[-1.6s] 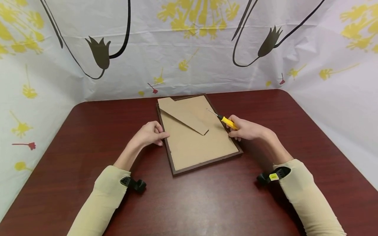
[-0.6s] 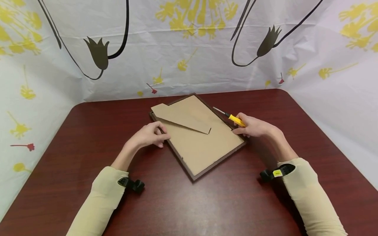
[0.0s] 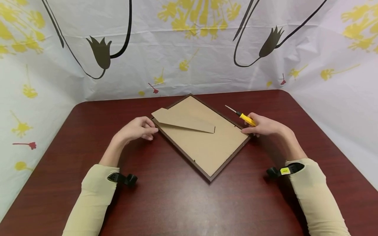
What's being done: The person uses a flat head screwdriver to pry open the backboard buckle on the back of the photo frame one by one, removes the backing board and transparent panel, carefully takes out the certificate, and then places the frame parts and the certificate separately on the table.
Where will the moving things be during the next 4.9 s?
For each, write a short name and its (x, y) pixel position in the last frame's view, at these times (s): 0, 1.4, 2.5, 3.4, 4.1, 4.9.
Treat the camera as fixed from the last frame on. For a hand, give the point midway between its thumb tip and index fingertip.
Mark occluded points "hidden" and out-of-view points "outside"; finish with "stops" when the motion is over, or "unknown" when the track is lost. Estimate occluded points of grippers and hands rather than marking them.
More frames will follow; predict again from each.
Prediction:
yellow-handled flat head screwdriver: (243, 116) (243, 116) (236, 113) stops
left hand: (159, 129) (157, 124) (155, 135) (159, 131) (164, 129) (165, 127)
right hand: (248, 128) (248, 127) (242, 123) (240, 123) (237, 126) (240, 116)

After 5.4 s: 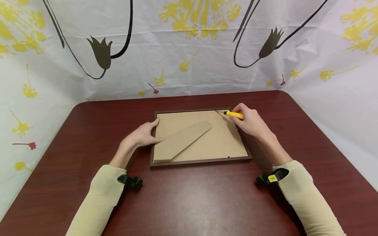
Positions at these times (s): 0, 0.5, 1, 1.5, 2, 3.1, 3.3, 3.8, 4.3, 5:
yellow-handled flat head screwdriver: (230, 114) (228, 115) (225, 113) (224, 105) (222, 99) (222, 107) (221, 100) (220, 95) (221, 99) (221, 99)
right hand: (236, 115) (233, 117) (230, 114) (228, 106) (227, 99) (224, 108) (222, 102) (222, 93) (222, 101) (222, 100)

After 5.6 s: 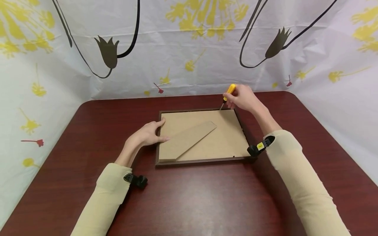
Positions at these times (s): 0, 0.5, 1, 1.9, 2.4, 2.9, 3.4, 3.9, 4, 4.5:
yellow-handled flat head screwdriver: (227, 97) (225, 94) (225, 94) (223, 92) (225, 95) (230, 98) (235, 96) (247, 92) (248, 93) (256, 102)
right hand: (228, 98) (226, 93) (227, 95) (224, 92) (226, 94) (232, 96) (240, 92) (251, 87) (253, 87) (260, 92)

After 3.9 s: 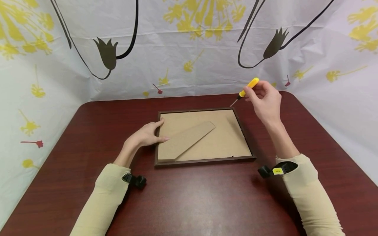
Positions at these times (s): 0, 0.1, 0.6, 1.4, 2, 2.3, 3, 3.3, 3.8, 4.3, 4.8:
yellow-handled flat head screwdriver: (245, 92) (246, 92) (253, 101) (262, 115) (265, 126) (264, 133) (262, 144) (264, 146) (265, 147) (264, 143) (264, 143)
right hand: (249, 87) (251, 87) (258, 91) (268, 106) (265, 113) (263, 121) (259, 133) (259, 134) (262, 134) (264, 133) (263, 129)

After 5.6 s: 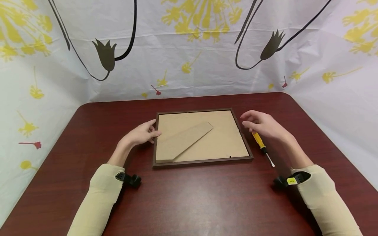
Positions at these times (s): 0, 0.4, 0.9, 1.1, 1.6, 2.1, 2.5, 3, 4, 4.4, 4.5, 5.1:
tan backing board with stand: (199, 136) (199, 136) (199, 136) (199, 136) (199, 136) (199, 136) (199, 135) (200, 134) (209, 134) stops
right hand: (245, 122) (234, 118) (216, 117) (211, 120) (209, 127) (208, 128) (208, 127) (208, 126) (217, 125) (219, 126) (220, 124) (236, 114)

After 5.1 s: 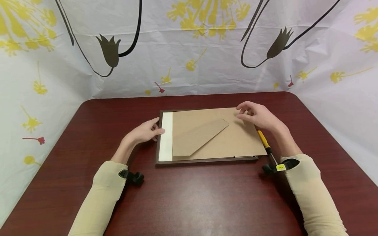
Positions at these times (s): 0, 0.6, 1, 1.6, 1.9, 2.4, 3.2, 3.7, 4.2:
tan backing board with stand: (214, 133) (214, 133) (214, 133) (218, 127) (222, 125) (234, 112) (257, 108) (270, 111) (287, 113)
right hand: (240, 113) (252, 117) (251, 124) (255, 108) (260, 104) (277, 102) (301, 109) (316, 116) (331, 123)

